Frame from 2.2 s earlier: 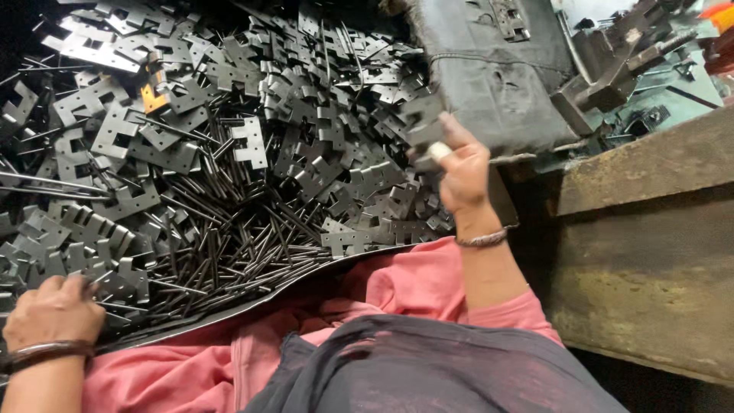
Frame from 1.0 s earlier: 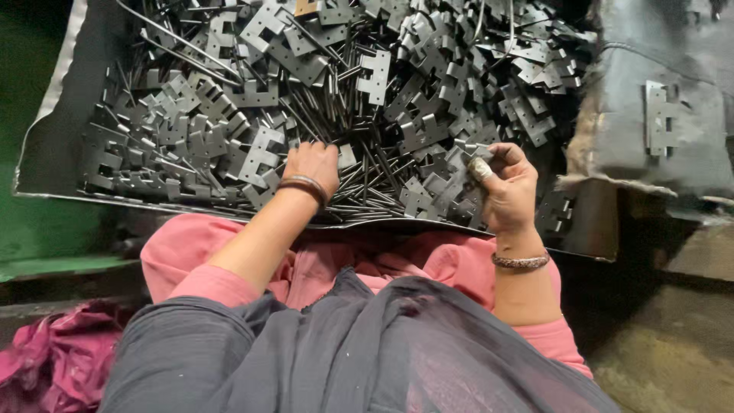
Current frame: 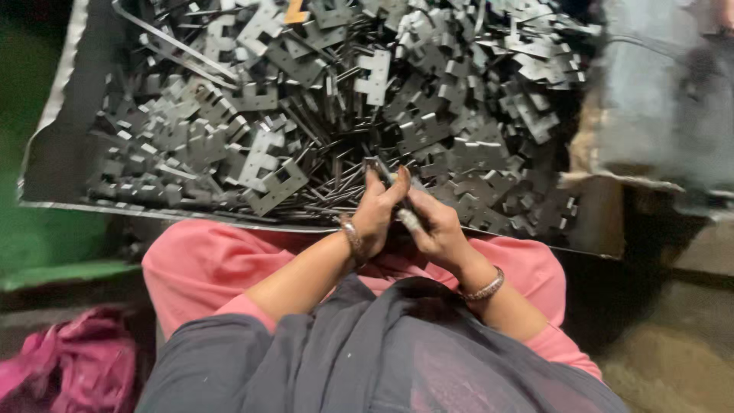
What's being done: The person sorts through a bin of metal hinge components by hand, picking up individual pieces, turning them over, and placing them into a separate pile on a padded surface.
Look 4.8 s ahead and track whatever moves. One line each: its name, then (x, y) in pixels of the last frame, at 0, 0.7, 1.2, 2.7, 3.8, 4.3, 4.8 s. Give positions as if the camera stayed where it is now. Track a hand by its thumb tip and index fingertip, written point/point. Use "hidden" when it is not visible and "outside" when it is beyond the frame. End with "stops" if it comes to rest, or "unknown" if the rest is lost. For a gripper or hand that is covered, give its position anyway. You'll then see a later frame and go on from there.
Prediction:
notched steel hinge leaf: (380, 174) (690, 93) (685, 117) hidden hidden hidden hidden
notched steel hinge leaf: (396, 187) (690, 93) (691, 118) hidden hidden hidden hidden
notched steel hinge leaf: hidden (364, 154) (363, 164) (394, 194) (701, 94) stops
notched steel hinge leaf: hidden hidden hidden hidden (359, 170) (261, 122) (371, 197)
notched steel hinge leaf: hidden hidden hidden hidden hidden (508, 146) (467, 176)
left hand: (396, 174)/(393, 165) (337, 167)/(333, 155) (350, 174)/(342, 160) (367, 158)/(396, 166) (331, 171)/(326, 152) (234, 71)/(269, 64) (349, 199)/(369, 188)
right hand: (400, 219)/(399, 183) (643, 132)/(674, 102) (469, 193)/(471, 180) (400, 229)/(392, 192) (479, 181)/(483, 155) (535, 136)/(515, 121) (482, 173)/(482, 165)

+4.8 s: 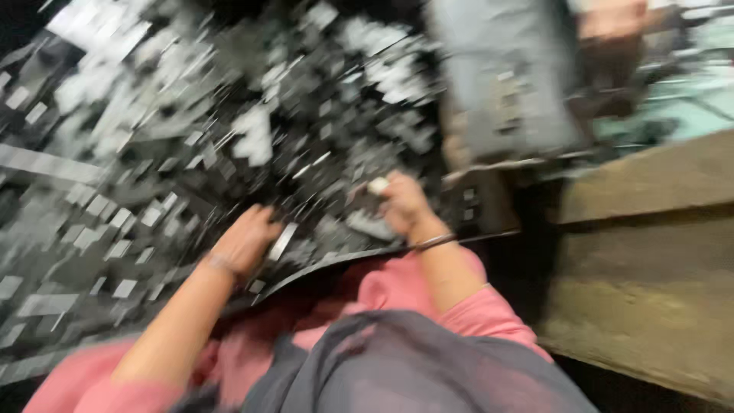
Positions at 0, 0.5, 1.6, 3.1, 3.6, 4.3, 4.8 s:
notched steel hinge leaf: (367, 197) hidden (418, 112) hidden hidden hidden hidden
notched steel hinge leaf: hidden hidden hidden (257, 231) (284, 208) (233, 212) hidden
notched steel hinge leaf: hidden hidden hidden (355, 174) (353, 163) (326, 167) (318, 187)
left hand: (259, 249)/(277, 233) (361, 176)/(352, 146) (179, 205)/(171, 185) (242, 229)/(240, 225) (272, 207)/(274, 204) (233, 184)/(248, 177) (194, 209)/(161, 220)
right hand: (379, 191)/(376, 184) (336, 236)/(325, 219) (422, 138)/(426, 106) (373, 171)/(364, 157) (365, 163)/(367, 144) (345, 186)/(339, 165) (333, 198)/(322, 176)

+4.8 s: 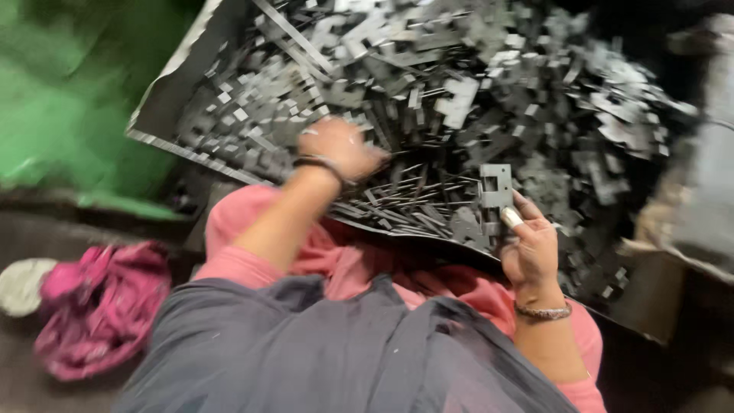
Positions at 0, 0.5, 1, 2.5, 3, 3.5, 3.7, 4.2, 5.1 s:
notched steel hinge leaf: (495, 195) outside outside hidden hidden hidden hidden hidden hidden
notched steel hinge leaf: hidden hidden (411, 125) outside outside outside outside hidden hidden
notched steel hinge leaf: hidden hidden hidden hidden hidden (399, 143) (377, 156) (385, 159) (400, 159)
notched steel hinge leaf: hidden hidden hidden hidden hidden (541, 185) (564, 178) (509, 169) (423, 157)
left hand: (377, 156)/(347, 151) (351, 136)/(332, 120) (443, 144)/(430, 139) (340, 117)/(323, 97) (345, 116)/(332, 105) (381, 107)/(402, 125) (368, 120)/(379, 125) (378, 143)/(383, 126) (424, 172)/(423, 159)
right hand: (503, 212)/(502, 186) outside (541, 226)/(534, 213) outside (597, 181)/(605, 159) (552, 185)/(548, 178) (567, 182)/(572, 176) (455, 190)/(465, 170) (420, 191)/(423, 162)

